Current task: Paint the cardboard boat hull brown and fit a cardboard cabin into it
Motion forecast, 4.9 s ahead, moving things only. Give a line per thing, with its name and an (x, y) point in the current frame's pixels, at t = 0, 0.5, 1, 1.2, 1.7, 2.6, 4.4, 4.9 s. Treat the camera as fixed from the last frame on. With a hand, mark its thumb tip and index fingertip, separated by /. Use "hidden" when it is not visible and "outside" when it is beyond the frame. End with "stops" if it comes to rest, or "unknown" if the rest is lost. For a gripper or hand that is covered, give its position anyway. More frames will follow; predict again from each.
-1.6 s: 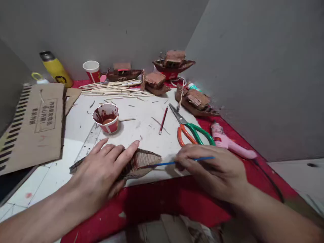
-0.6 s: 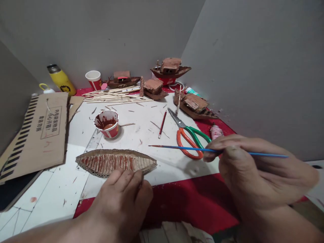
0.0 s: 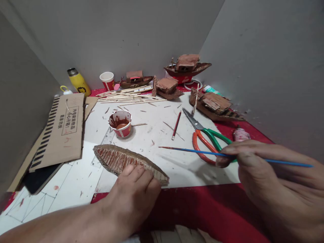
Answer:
cardboard boat hull: (128, 162) (115, 180) (121, 177) (121, 177) (117, 170) (119, 168) hidden (130, 180)
blue paintbrush: (230, 157) (214, 134) (121, 116) (121, 116) (135, 107) (150, 171) (155, 177) (186, 166)
left hand: (152, 180)/(153, 193) (114, 216)/(132, 207) (97, 139)/(101, 145) (101, 142)/(104, 148) (95, 136)/(95, 145) (95, 138)/(99, 139) unknown
right hand: (232, 150)/(229, 151) (215, 135)/(212, 128) (122, 116)/(118, 119) (121, 117)/(117, 120) (139, 105)/(140, 105) (155, 166)/(156, 172) (162, 171)/(161, 173) (189, 166)/(183, 164)

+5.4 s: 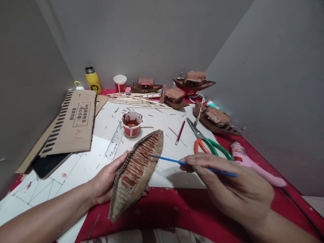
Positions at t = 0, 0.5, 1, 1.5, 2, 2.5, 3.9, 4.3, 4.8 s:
cardboard boat hull: (136, 173) (136, 175) (133, 162) (133, 159) (133, 160) (97, 136) (108, 149) stops
blue paintbrush: (191, 165) (180, 164) (171, 187) (167, 187) (160, 189) (185, 116) (142, 186) (143, 186) (143, 189)
left hand: (128, 152)/(149, 178) (129, 152)/(150, 174) (124, 147)/(139, 153) (121, 146)/(137, 147) (121, 146)/(135, 146) (81, 131)/(99, 124) (93, 137)/(115, 139) (93, 138)/(109, 134) (92, 139)/(106, 134)
right hand: (191, 167)/(188, 164) (187, 170)/(181, 167) (179, 189)/(172, 190) (172, 188)/(166, 190) (171, 193)/(160, 192) (194, 120)/(188, 117) (157, 185)/(145, 188) (157, 185)/(145, 189) (156, 189)/(139, 195)

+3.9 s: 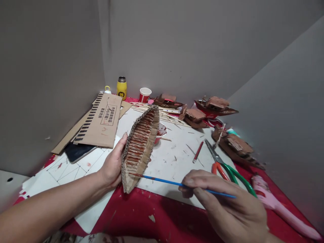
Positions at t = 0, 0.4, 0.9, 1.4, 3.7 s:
cardboard boat hull: (139, 148) (142, 148) (142, 148) (141, 146) (120, 128)
blue paintbrush: (181, 185) (181, 186) (180, 189) (175, 198) (181, 129)
left hand: (128, 134)/(146, 140) (129, 135)/(142, 135) (129, 136)/(139, 135) (128, 133)/(143, 136) (106, 117)/(118, 113)
right hand: (195, 189)/(190, 186) (193, 189)/(187, 187) (190, 193)/(182, 191) (190, 203)/(179, 205) (186, 128)/(183, 131)

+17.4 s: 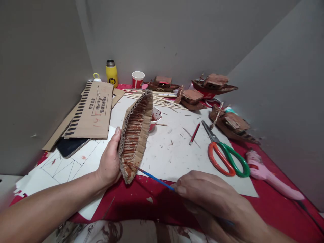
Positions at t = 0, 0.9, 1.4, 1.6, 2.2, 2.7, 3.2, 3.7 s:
cardboard boat hull: (136, 136) (140, 142) (138, 139) (139, 141) (142, 148) (143, 148) (144, 151) (147, 157)
blue paintbrush: (176, 190) (172, 184) (178, 183) (190, 182) (196, 169) (198, 167) (201, 159) (206, 164)
left hand: (118, 129)/(130, 124) (124, 129)/(138, 129) (122, 129)/(134, 129) (124, 129)/(137, 129) (131, 133)/(143, 133) (131, 134)/(140, 134) (132, 135)/(139, 135) (139, 139)/(147, 140)
right hand: (191, 200)/(177, 195) (185, 191)/(174, 191) (188, 188)/(177, 190) (200, 184)/(190, 185) (205, 174)/(194, 175) (206, 172)/(194, 173) (208, 169)/(198, 167) (210, 167)/(200, 166)

